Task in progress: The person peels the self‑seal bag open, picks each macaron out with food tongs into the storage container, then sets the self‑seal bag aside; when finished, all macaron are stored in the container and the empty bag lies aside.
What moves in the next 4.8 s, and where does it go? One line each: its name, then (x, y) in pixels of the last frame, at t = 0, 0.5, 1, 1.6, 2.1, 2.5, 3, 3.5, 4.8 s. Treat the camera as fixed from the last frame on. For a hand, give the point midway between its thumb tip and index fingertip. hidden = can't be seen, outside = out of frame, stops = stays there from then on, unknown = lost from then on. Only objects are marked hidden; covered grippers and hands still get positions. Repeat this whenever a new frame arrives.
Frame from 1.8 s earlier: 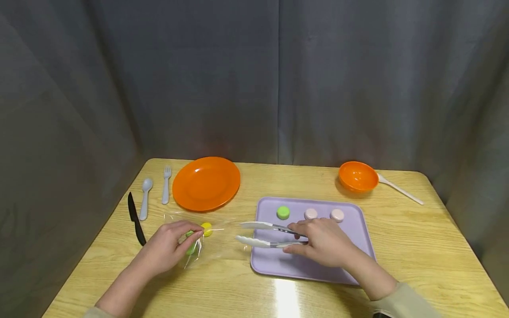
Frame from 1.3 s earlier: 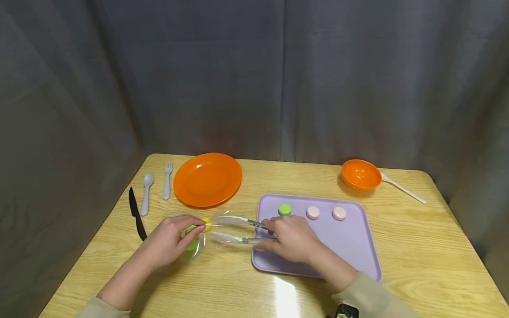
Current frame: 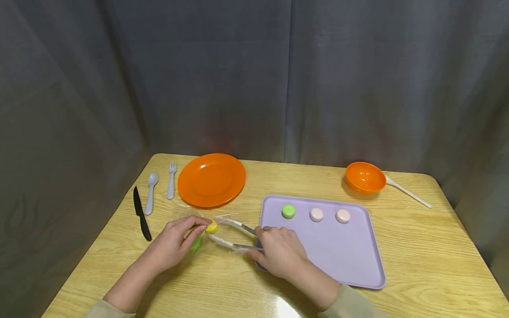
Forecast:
white-tipped metal food tongs: (243, 238) (245, 237) (272, 236) (317, 241) (325, 246) (314, 242) (271, 238) (248, 235) (225, 243)
yellow macaron: (212, 227) (213, 229) (237, 226) (280, 228) (287, 233) stops
right hand: (255, 243) (258, 244) (285, 244) (325, 247) (332, 251) (320, 247) (280, 239) (260, 238) (243, 244)

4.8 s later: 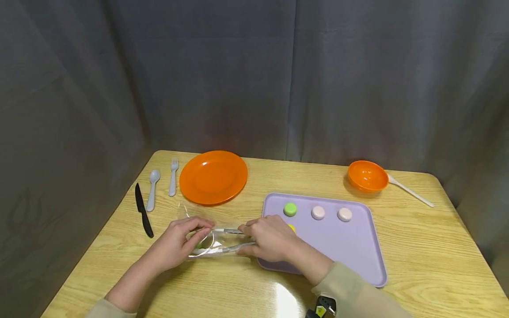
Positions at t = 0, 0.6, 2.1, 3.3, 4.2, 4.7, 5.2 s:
white-tipped metal food tongs: (227, 240) (259, 239) (354, 241) (285, 242) (240, 235) (229, 235) (233, 236)
green macaron: (204, 244) (226, 238) (318, 232) hidden (318, 235) stops
right hand: (245, 242) (272, 237) (362, 240) (295, 242) (254, 237) (245, 239) (249, 241)

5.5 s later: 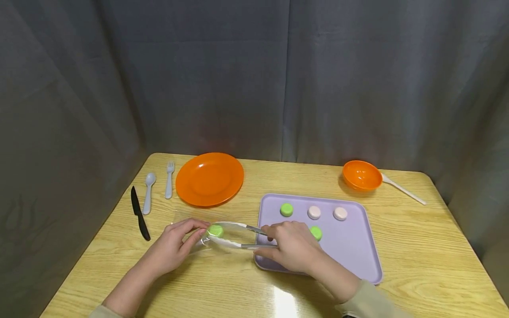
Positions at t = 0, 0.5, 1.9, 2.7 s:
white-tipped metal food tongs: (246, 238) (291, 236) (383, 253) (401, 244)
green macaron: (216, 231) (256, 225) (345, 235) (344, 236)
right hand: (259, 238) (300, 236) (386, 258) (404, 255)

